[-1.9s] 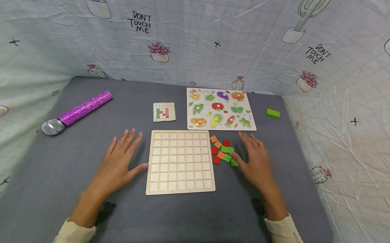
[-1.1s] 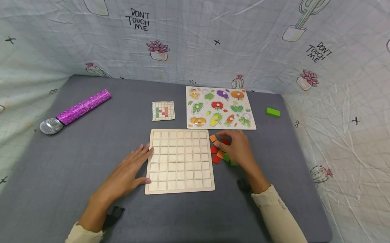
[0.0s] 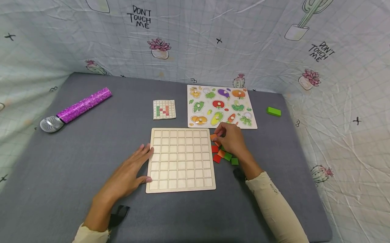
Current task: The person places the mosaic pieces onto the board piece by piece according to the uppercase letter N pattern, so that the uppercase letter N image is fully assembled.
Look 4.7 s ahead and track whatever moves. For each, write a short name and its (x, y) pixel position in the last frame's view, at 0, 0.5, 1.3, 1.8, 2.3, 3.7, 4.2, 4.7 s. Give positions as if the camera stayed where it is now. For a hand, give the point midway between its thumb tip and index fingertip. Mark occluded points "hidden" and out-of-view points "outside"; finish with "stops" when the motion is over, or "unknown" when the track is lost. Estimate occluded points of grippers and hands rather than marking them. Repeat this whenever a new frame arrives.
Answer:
orange square tile: (213, 137) (209, 137) (193, 146) (189, 148) stops
orange square tile: (218, 144) hidden hidden hidden hidden (220, 143) (217, 143) (205, 148)
right hand: (213, 137) (210, 137) (194, 145) (190, 148) (197, 144) (217, 143) (216, 142) (205, 147)

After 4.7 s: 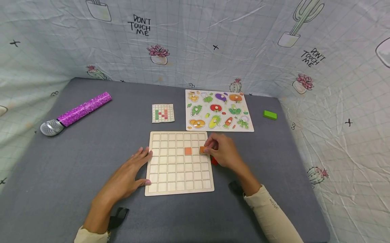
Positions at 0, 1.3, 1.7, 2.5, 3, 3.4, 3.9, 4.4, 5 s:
orange square tile: (203, 150) (188, 159) stops
orange square tile: (219, 156) (219, 156) (219, 156) (219, 156) (219, 156) (220, 157) (216, 156) (203, 161) (190, 164)
right hand: (203, 149) (189, 159) (192, 156) (215, 155) (217, 156) (218, 157) (216, 155) (203, 161) (191, 164)

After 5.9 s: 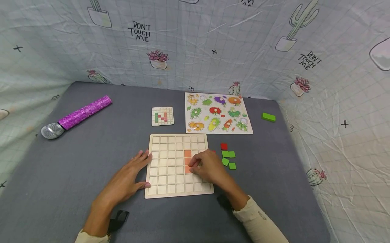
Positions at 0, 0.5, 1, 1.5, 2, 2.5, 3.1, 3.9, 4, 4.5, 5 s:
red square tile: (212, 154) (212, 154) (212, 154) (213, 155) (213, 157) (203, 165) (191, 177) (189, 179) stops
right hand: (189, 169) (200, 161) (211, 156) (210, 156) (210, 156) (203, 164) (191, 176) (193, 174) (197, 172) (211, 166) (212, 166)

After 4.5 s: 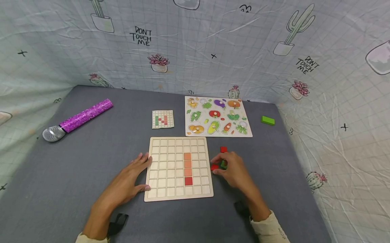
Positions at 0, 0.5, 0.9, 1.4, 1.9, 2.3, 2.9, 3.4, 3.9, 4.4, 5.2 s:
red square tile: (215, 167) (214, 168) (213, 167) (203, 168) (189, 171) (181, 171) stops
right hand: (211, 168) (211, 169) (213, 167) (203, 168) (189, 171) (182, 171) (180, 173) (194, 161) (211, 154) (221, 149) (216, 150)

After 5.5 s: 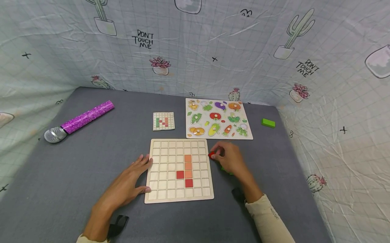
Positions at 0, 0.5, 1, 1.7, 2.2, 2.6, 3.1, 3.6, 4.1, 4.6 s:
red square tile: (211, 155) (200, 159) (184, 165) (176, 165) (171, 167) stops
right hand: (210, 155) (199, 158) (185, 165) (176, 165) (172, 166) (172, 167) (184, 164) (205, 163) (222, 159) (220, 159)

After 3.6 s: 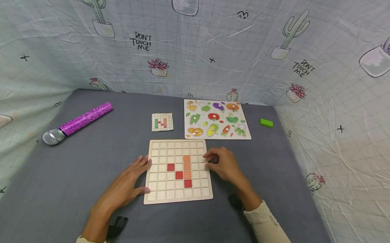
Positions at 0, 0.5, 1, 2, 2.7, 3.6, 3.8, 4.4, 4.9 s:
green square tile: (223, 160) (223, 160) (222, 160) (197, 154) (177, 156) (163, 160) stops
right hand: (203, 163) (220, 159) (219, 160) (198, 154) (177, 155) (163, 159) (164, 159) (168, 161) (182, 163)

